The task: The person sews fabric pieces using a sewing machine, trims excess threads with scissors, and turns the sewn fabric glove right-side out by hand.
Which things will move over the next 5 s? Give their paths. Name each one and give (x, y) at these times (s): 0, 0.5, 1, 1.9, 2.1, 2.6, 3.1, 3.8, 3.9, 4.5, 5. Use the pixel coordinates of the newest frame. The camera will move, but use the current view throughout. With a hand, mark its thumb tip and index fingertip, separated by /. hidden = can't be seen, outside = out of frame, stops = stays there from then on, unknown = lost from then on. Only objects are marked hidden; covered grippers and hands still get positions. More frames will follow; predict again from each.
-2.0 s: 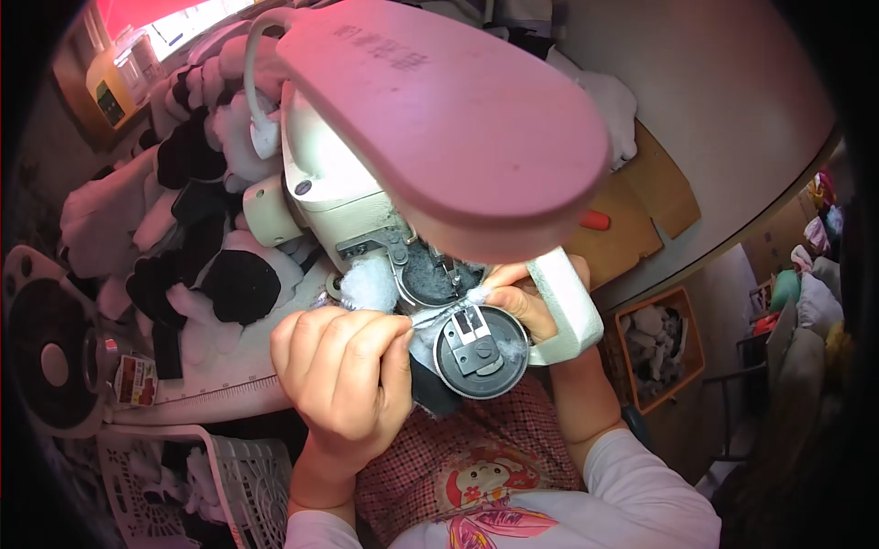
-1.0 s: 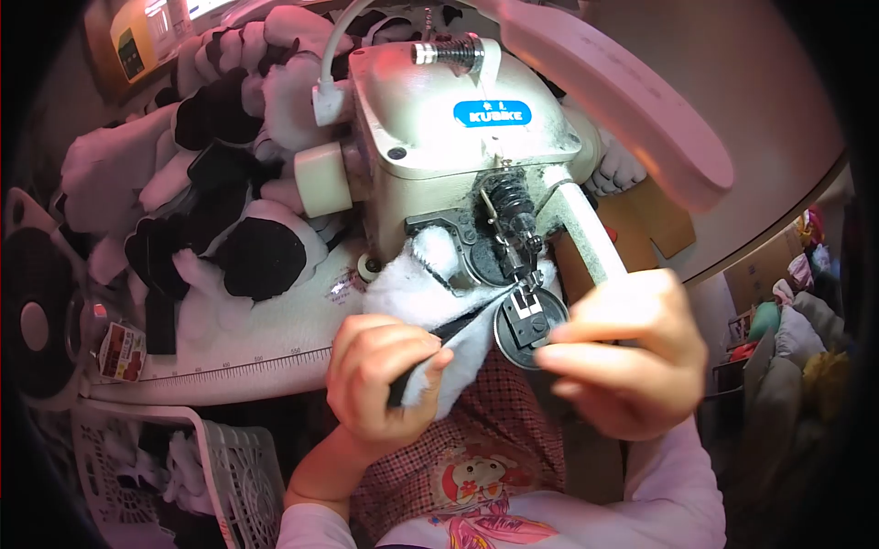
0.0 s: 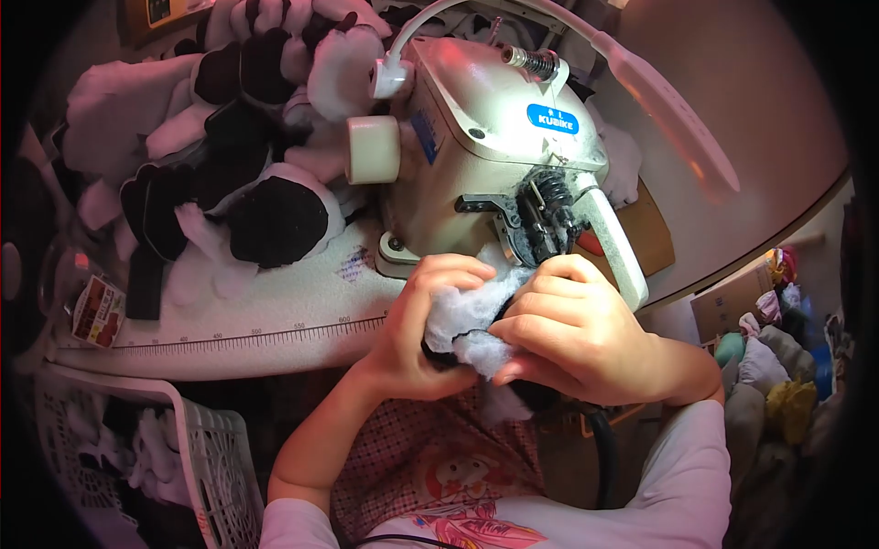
black and white fleece glove: (475, 329) (466, 321) (460, 323) (473, 323) (470, 322) (475, 320) (509, 330) (524, 332) (525, 323) (522, 310) (521, 285)
left hand: (487, 348)/(482, 279) (434, 296)/(449, 298) (442, 328)/(448, 311) (439, 327)/(430, 329) (434, 330)/(423, 329) (425, 301)/(407, 202) (483, 309)/(489, 283) (500, 290)/(501, 277) (501, 290)/(501, 277) (514, 283)/(530, 269) (526, 280)/(542, 267)
right hand: (498, 372)/(507, 342) (478, 346)/(490, 334) (463, 337)/(495, 330) (493, 317)/(490, 299) (481, 307)/(479, 282) (472, 314)/(480, 301) (547, 291)/(552, 284) (536, 275)/(548, 263) (553, 272)/(564, 258) (524, 412)/(512, 378) (574, 327)/(572, 311)

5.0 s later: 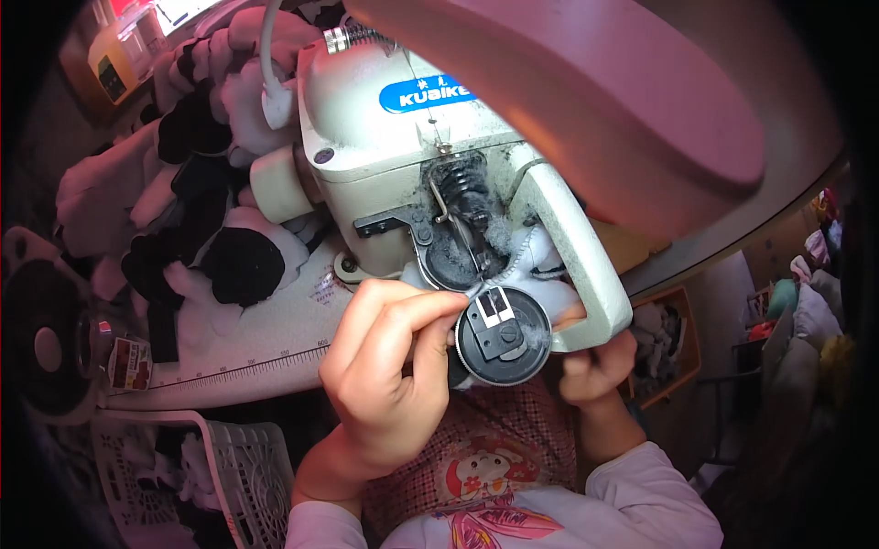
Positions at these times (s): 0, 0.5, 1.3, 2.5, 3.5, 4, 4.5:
black and white fleece glove: (464, 305) (433, 328) (431, 337) (429, 333) (459, 317) (464, 317) (465, 310)
left hand: (447, 309)/(454, 297) (441, 337)/(422, 300) (427, 314)/(423, 308) (447, 315)/(432, 300) (479, 304)/(466, 301) (461, 312)/(458, 304) (440, 311)/(446, 299)
right hand: (558, 337)/(556, 318) (474, 345)/(449, 304) (446, 327)/(431, 314) (428, 311)/(413, 304) (700, 313)/(664, 307) (492, 327)/(486, 295) (451, 354)/(469, 322)

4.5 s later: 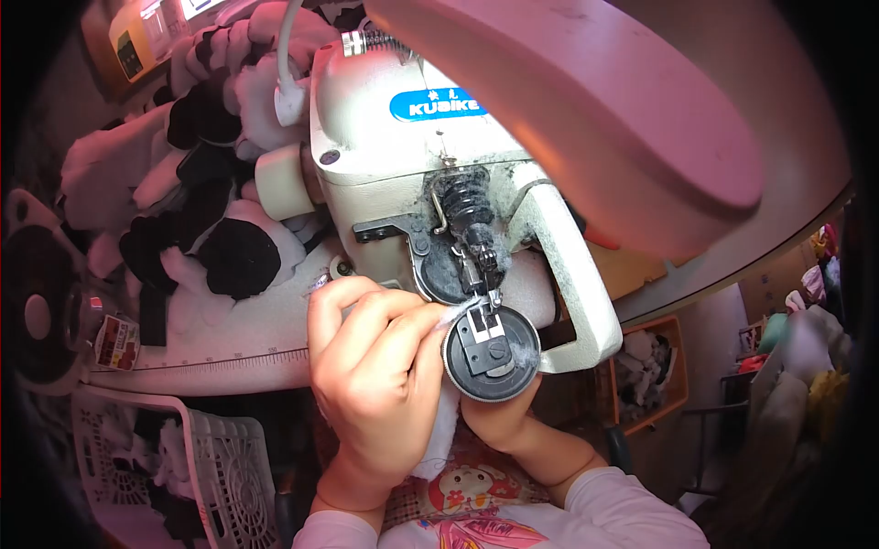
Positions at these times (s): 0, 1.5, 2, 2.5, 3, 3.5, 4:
black and white fleece glove: (456, 323) (447, 337) (447, 334) (425, 342) (430, 341) (422, 331) (389, 372)
left hand: (431, 321)/(438, 310) (431, 318)/(426, 314) (439, 323)/(438, 310) (395, 334)/(386, 331) (408, 328)/(410, 317) (437, 392)/(432, 369) (387, 398)/(383, 373)
right hand: (439, 366)/(460, 336) (410, 394)/(418, 359) (407, 391)/(411, 355) (395, 393)/(395, 355) (390, 386)/(407, 335) (487, 397)/(524, 368) (412, 397)/(409, 365)

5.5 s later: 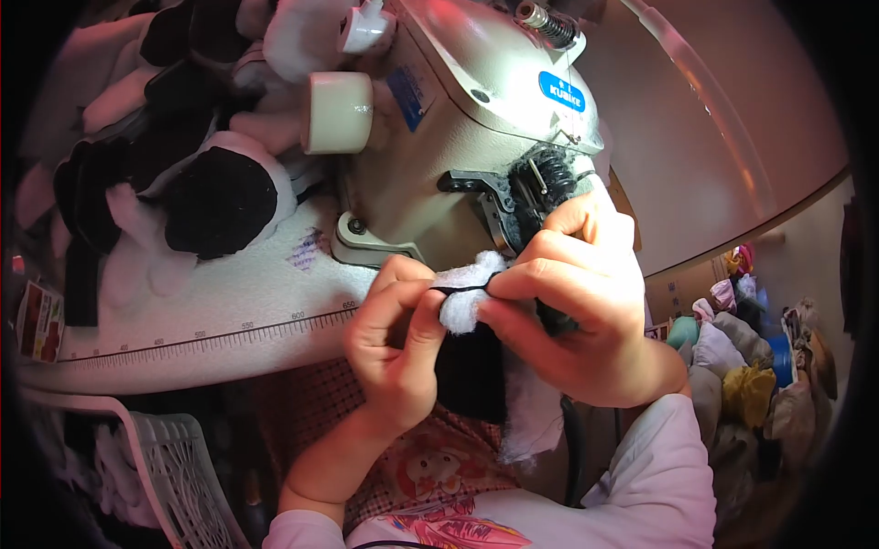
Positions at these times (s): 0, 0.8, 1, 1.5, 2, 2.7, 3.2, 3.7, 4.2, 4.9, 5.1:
black and white fleece glove: (474, 329) (489, 334) (480, 338) (507, 340) (501, 347) (495, 348) (496, 333) (512, 317) (516, 306) (521, 277) (496, 289)
left hand: (449, 307)/(448, 296) (470, 307)/(442, 305) (446, 287)/(429, 283) (470, 308)/(497, 245) (473, 292)/(488, 285) (486, 297)/(489, 249) (477, 281)/(491, 266) (498, 278)/(516, 269) (505, 281)/(532, 269) (507, 290)/(508, 250) (488, 311)/(468, 259)
right hand: (488, 311)/(503, 299) (519, 290)/(519, 259) (511, 296)/(518, 275) (572, 261)/(582, 229) (552, 295)/(564, 284) (528, 280)/(539, 264) (550, 270)/(567, 254) (649, 308)/(655, 291) (494, 420)/(493, 383) (636, 315)/(632, 290) (631, 353)/(649, 289)

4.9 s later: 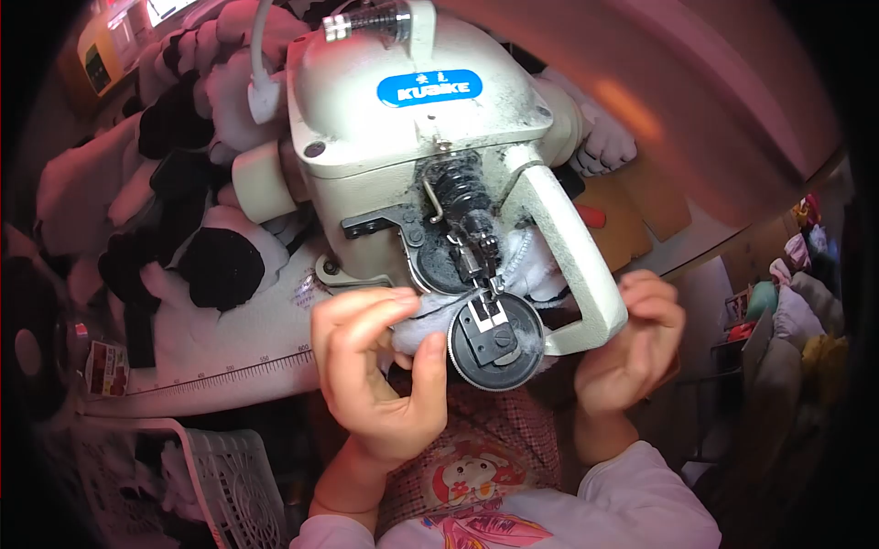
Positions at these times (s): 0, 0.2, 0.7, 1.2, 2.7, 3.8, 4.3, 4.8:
black and white fleece glove: (437, 318) (435, 325) (423, 341) (408, 330) (411, 325) (451, 323) (449, 330) (438, 343)
left hand: (432, 330)/(401, 296) (432, 347)/(397, 298) (430, 322)/(419, 304) (413, 305)/(405, 293) (440, 315)/(420, 302) (461, 311)/(453, 306) (453, 318)/(448, 308) (450, 322)/(439, 308)
right hand: (632, 339)/(632, 303) (539, 428)/(574, 341) (432, 372)/(417, 334) (418, 336)/(410, 320) (378, 321)/(375, 295) (569, 277)/(554, 265) (466, 337)/(472, 307) (447, 345)/(474, 310)

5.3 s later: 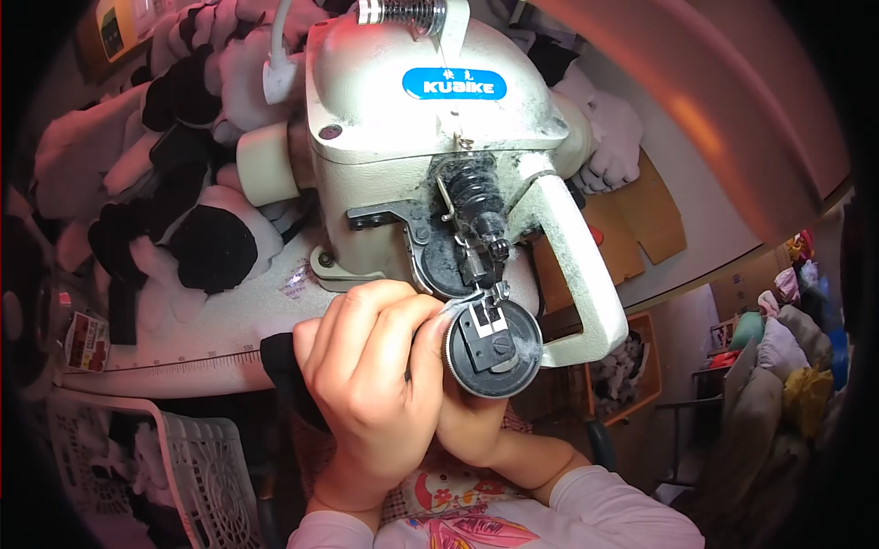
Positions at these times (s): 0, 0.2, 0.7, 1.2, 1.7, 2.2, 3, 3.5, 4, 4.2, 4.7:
black and white fleece glove: (446, 316) (442, 318) (431, 323) (428, 328) (434, 325) (391, 364) (314, 396) (324, 399) (343, 400) (353, 376) (397, 334)
left hand: (435, 314)/(430, 307) (435, 318)/(431, 310) (435, 353)/(417, 328) (426, 342)/(403, 344) (408, 344)/(413, 323) (346, 380)/(332, 379) (319, 397)/(291, 373) (284, 396)/(266, 413) (316, 383)/(281, 312) (377, 386)/(347, 327) (369, 340)/(355, 322)
right hand: (410, 368)/(432, 322) (418, 370)/(438, 324) (418, 371)/(430, 331) (421, 386)/(415, 339) (406, 389)/(412, 337) (448, 447)/(408, 453) (343, 428)/(350, 402) (364, 370)/(351, 356) (356, 368)/(347, 356) (417, 394)/(413, 381) (628, 313)/(634, 296)

